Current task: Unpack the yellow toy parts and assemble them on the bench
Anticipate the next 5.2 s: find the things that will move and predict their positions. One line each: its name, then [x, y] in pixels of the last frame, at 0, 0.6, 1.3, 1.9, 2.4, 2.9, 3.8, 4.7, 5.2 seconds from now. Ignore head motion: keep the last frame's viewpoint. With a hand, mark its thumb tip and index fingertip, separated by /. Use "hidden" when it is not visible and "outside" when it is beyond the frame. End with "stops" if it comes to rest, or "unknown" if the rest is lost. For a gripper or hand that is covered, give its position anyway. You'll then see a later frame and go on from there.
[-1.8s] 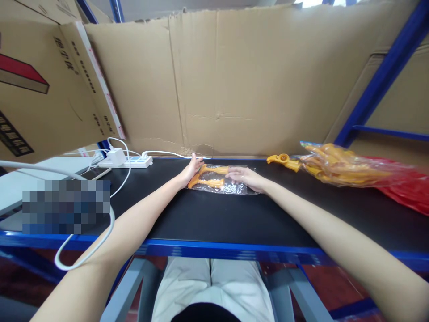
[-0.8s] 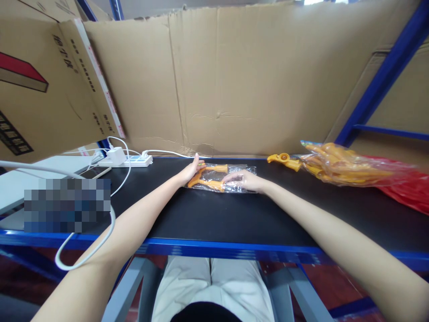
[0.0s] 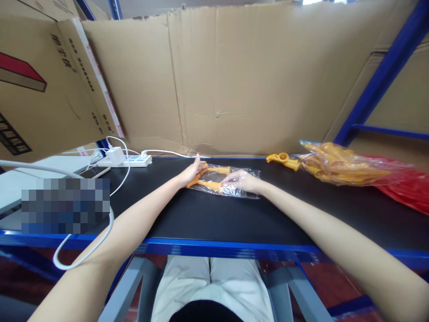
clear plastic bag with colorful header: [223, 182] [223, 180] [218, 175] [206, 170] [208, 171] [207, 171] [208, 174] [213, 179] [214, 180]
yellow plastic toy part: [218, 170] [219, 169] [211, 167] [200, 164] [202, 165] [201, 165] [202, 166] [209, 170] [208, 173]
yellow plastic toy part: [208, 184] [211, 183] [208, 180] [198, 176] [198, 178] [197, 177] [197, 179] [200, 183] [199, 185]
yellow plastic toy part: [276, 158] [276, 158] [276, 158] [276, 158] [272, 158] [255, 163] [251, 167] [232, 172] [230, 173]
left hand: [197, 154]/[207, 162] [199, 155]/[209, 161] [206, 173]/[209, 168] [194, 165]/[194, 166] [196, 167]/[200, 165] [196, 167]/[198, 165] [196, 166]/[198, 166] [202, 166]/[203, 173] [202, 165]/[203, 174]
right hand: [224, 185]/[222, 186] [229, 177]/[230, 172] [238, 169]/[233, 168] [277, 164]/[279, 152] [277, 159]/[276, 156] [254, 163]/[253, 160] [256, 170]/[258, 172] [238, 174]/[241, 176] [235, 175]/[239, 178]

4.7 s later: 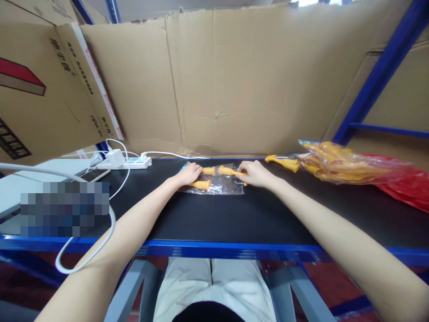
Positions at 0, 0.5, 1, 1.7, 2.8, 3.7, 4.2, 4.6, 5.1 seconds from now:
yellow plastic toy part: [200, 184] [199, 186] [199, 187] [203, 188] [206, 187] [206, 188] [208, 187] stops
yellow plastic toy part: [232, 173] [230, 173] [230, 174] [225, 176] [216, 173] stops
left hand: [202, 167]/[203, 174] [202, 166]/[203, 175] [201, 164]/[202, 174] [201, 159]/[206, 163] [195, 156]/[200, 161] [205, 170]/[209, 165] [205, 171]/[209, 165] [209, 173]/[208, 175] [206, 172]/[205, 174]
right hand: [237, 175]/[241, 176] [235, 176]/[239, 179] [234, 177]/[237, 179] [230, 179]/[230, 180] [229, 177]/[228, 174] [221, 185]/[218, 186] [222, 185]/[216, 183] [233, 176]/[228, 178] [233, 177]/[226, 175]

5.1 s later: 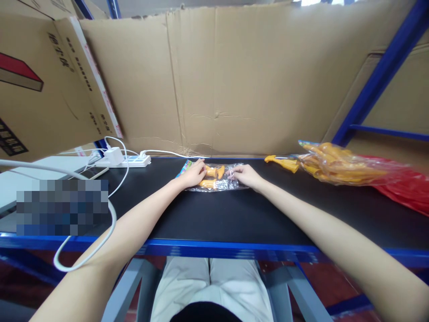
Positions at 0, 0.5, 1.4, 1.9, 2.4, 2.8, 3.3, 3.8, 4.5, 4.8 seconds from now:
clear plastic bag with colorful header: [213, 178] [205, 172] [205, 172] [205, 172] [205, 172] [205, 172] [210, 176] [212, 177] [215, 178] [215, 178]
yellow plastic toy part: [207, 183] [198, 178] [198, 178] [198, 178] [198, 178] [199, 179] [202, 181] [203, 183] hidden hidden
yellow plastic toy part: [214, 172] [204, 167] [205, 168] [204, 168] [205, 168] [205, 168] [208, 170] [212, 171] hidden hidden
yellow plastic toy part: [286, 164] [280, 161] [267, 167] [256, 167] [257, 161] [240, 161] [231, 169] [229, 175] [221, 176] [217, 177]
left hand: [206, 171]/[205, 174] [196, 168]/[194, 170] [195, 168]/[194, 170] [195, 168]/[194, 170] [196, 167]/[194, 170] [197, 168]/[195, 171] [200, 168]/[201, 170] [203, 164]/[204, 168] [205, 158]/[207, 163] [204, 162]/[206, 162]
right hand: [233, 177]/[226, 175] [284, 158]/[285, 151] [269, 171]/[270, 167] [254, 171]/[256, 165] [256, 158]/[256, 142] [249, 151]/[252, 148] [239, 167]/[236, 162] [231, 177]/[230, 168] [231, 178]/[230, 177] [230, 177]/[229, 172]

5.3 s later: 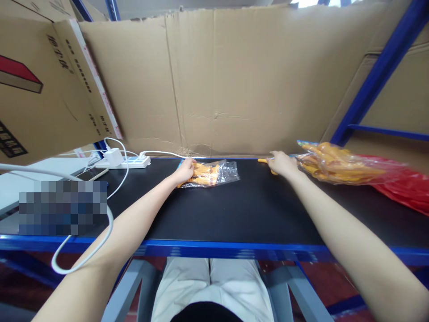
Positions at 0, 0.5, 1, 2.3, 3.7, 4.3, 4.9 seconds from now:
clear plastic bag with colorful header: [209, 174] [205, 172] [205, 172] [211, 176] [216, 178] [217, 178] [212, 180]
yellow plastic toy part: [269, 164] [261, 165] [257, 168] [237, 172] [232, 181] [229, 177] [217, 181]
left hand: [194, 166]/[197, 164] [191, 165]/[194, 164] [191, 165]/[194, 165] [198, 164]/[201, 164] [210, 168]/[208, 161] [213, 170]/[214, 172] [200, 159]/[203, 158]
right hand: [267, 160]/[268, 156] [271, 165]/[265, 156] [262, 168]/[261, 159] [243, 174]/[240, 174] [233, 176]/[240, 177] [230, 172]/[240, 177] [221, 178]/[228, 186]

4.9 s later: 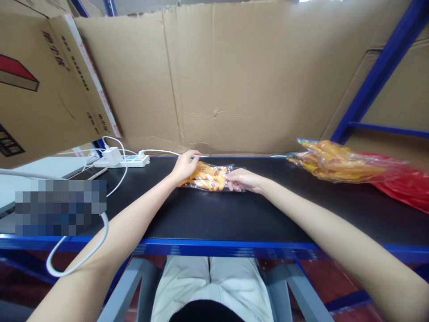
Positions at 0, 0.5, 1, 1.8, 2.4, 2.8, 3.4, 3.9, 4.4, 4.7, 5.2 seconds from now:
clear plastic bag with colorful header: [212, 179] [212, 178] [214, 177] [212, 177] [222, 181] [225, 185] [217, 188] stops
right hand: [221, 177]/[227, 185] [222, 178]/[228, 184] [224, 176]/[231, 184] [232, 171]/[236, 175] [242, 165]/[249, 173] [239, 168]/[240, 169] [235, 171]/[238, 170] [234, 171]/[233, 169] [237, 171]/[237, 168] [240, 172]/[239, 170] [243, 173]/[240, 176]

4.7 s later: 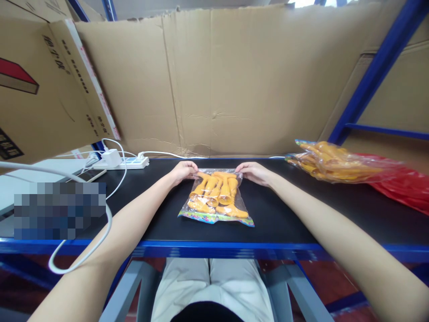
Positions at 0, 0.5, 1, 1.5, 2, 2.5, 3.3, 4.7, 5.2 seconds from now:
left hand: [200, 172]/[197, 170] [195, 173]/[198, 174] [190, 173]/[194, 175] [190, 173]/[194, 177] [195, 171]/[199, 175] [204, 167]/[201, 166] [212, 172]/[209, 164] [190, 169]/[191, 163] [190, 171]/[193, 164]
right hand: [239, 173]/[238, 172] [242, 174]/[239, 177] [242, 174]/[235, 175] [237, 174]/[232, 176] [231, 172]/[244, 181] [231, 178]/[231, 176] [227, 164]/[227, 171] unknown

